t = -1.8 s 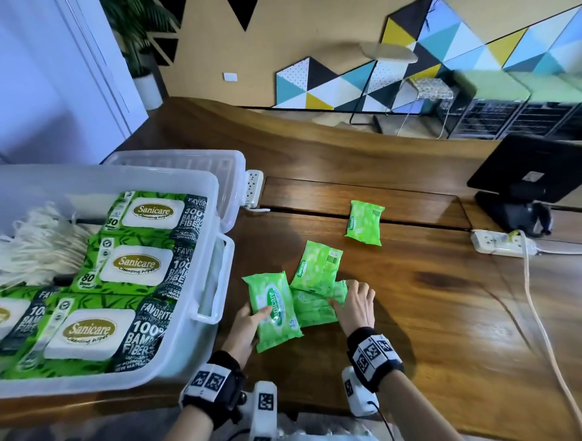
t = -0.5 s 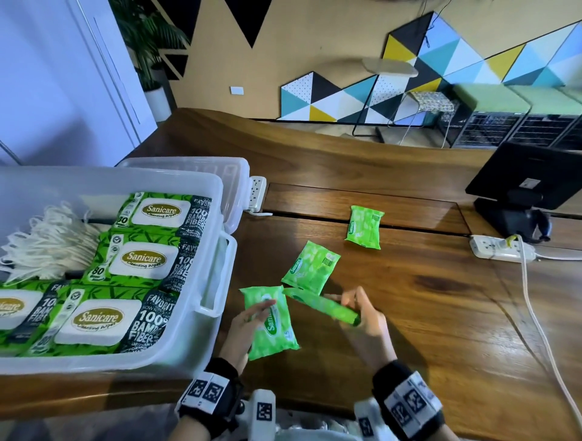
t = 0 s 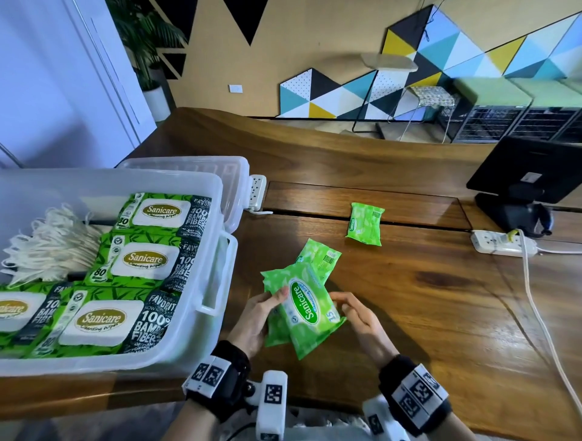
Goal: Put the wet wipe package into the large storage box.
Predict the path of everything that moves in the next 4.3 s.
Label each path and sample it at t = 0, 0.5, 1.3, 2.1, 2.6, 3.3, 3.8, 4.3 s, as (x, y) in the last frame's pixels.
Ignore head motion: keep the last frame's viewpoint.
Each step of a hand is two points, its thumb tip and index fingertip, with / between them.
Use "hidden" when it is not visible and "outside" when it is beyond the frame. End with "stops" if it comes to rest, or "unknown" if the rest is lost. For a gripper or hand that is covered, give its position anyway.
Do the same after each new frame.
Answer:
small green wet wipe pack: (305, 306) (281, 303) (280, 315) hidden hidden hidden hidden hidden
small green wet wipe pack: (319, 257) (319, 257) (309, 276) (287, 295) (285, 280) (290, 326) hidden hidden
small green wet wipe pack: (365, 224) (365, 224) (365, 224) (365, 224) (360, 226) (313, 292) (301, 309) hidden
left hand: (290, 292)/(296, 295) (281, 294)/(269, 285) (279, 292)/(287, 291) (291, 288)/(284, 281) (292, 276)/(281, 271) (283, 267)/(302, 285) (312, 293)/(309, 287) unknown
right hand: (337, 306)/(326, 298) (303, 275)/(313, 284) (318, 275)/(316, 273) (355, 240)/(349, 231) (352, 227)/(381, 226) (314, 285)/(308, 292) (316, 291)/(326, 260) unknown

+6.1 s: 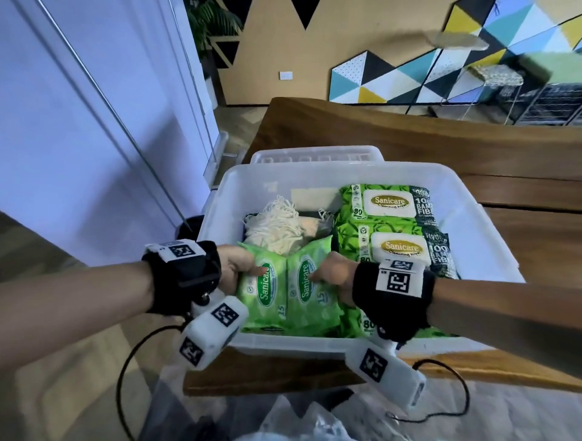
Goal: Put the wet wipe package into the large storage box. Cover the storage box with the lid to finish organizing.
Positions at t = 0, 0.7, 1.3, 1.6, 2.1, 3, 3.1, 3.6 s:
small green wet wipe pack: (262, 288) (258, 298) (258, 300) (258, 304) (257, 304) (260, 278) stops
small green wet wipe pack: (311, 285) (315, 296) (317, 305) (313, 307) (314, 309) (313, 284) stops
translucent ribbed plastic lid: (316, 155) (316, 155) (316, 155) (316, 155) (316, 155) (316, 155) (316, 155) (317, 175)
large translucent storage box: (350, 256) (350, 256) (350, 256) (350, 256) (350, 256) (350, 256) (350, 256) (331, 215)
left hand: (260, 275)/(262, 280) (260, 295)/(254, 296) (276, 283)/(265, 260) (268, 288)/(265, 268) (267, 280)/(259, 262) (319, 170)/(316, 149) (335, 176)/(331, 153) (353, 188)/(341, 185)
right hand: (317, 282)/(321, 288) (322, 300)/(328, 305) (308, 312)/(297, 256) (307, 313)/(292, 263) (307, 310)/(289, 258) (403, 126)/(401, 129) (410, 117)/(408, 123) (386, 168)/(392, 168)

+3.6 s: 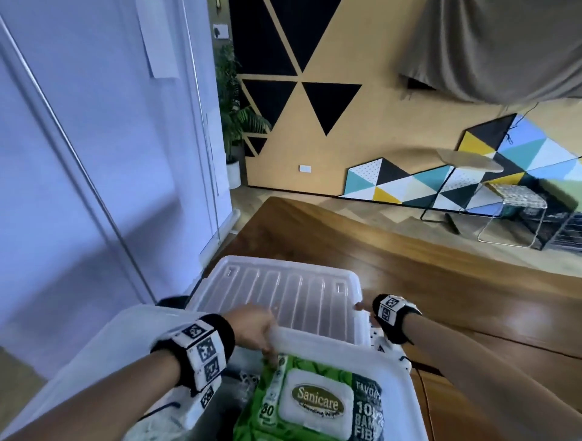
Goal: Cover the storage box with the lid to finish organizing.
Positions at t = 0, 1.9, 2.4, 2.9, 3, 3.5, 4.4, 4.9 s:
translucent ribbed plastic lid: (280, 298) (308, 384) (263, 437) outside outside outside (241, 388) (249, 346)
large translucent storage box: (250, 386) outside outside outside outside outside (261, 429) (265, 395)
right hand: (352, 312)/(362, 312) outside outside outside outside outside outside outside

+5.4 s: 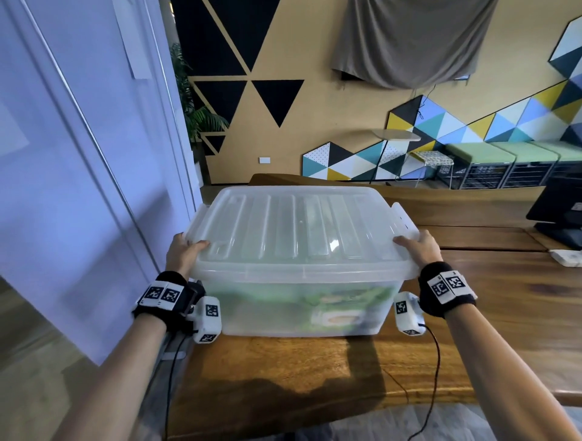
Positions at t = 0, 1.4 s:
translucent ribbed plastic lid: (300, 227) (295, 203)
large translucent storage box: (298, 291) (297, 265)
left hand: (207, 243)/(194, 239) (267, 241)/(259, 222)
right hand: (396, 239)/(412, 239) (346, 237)/(351, 223)

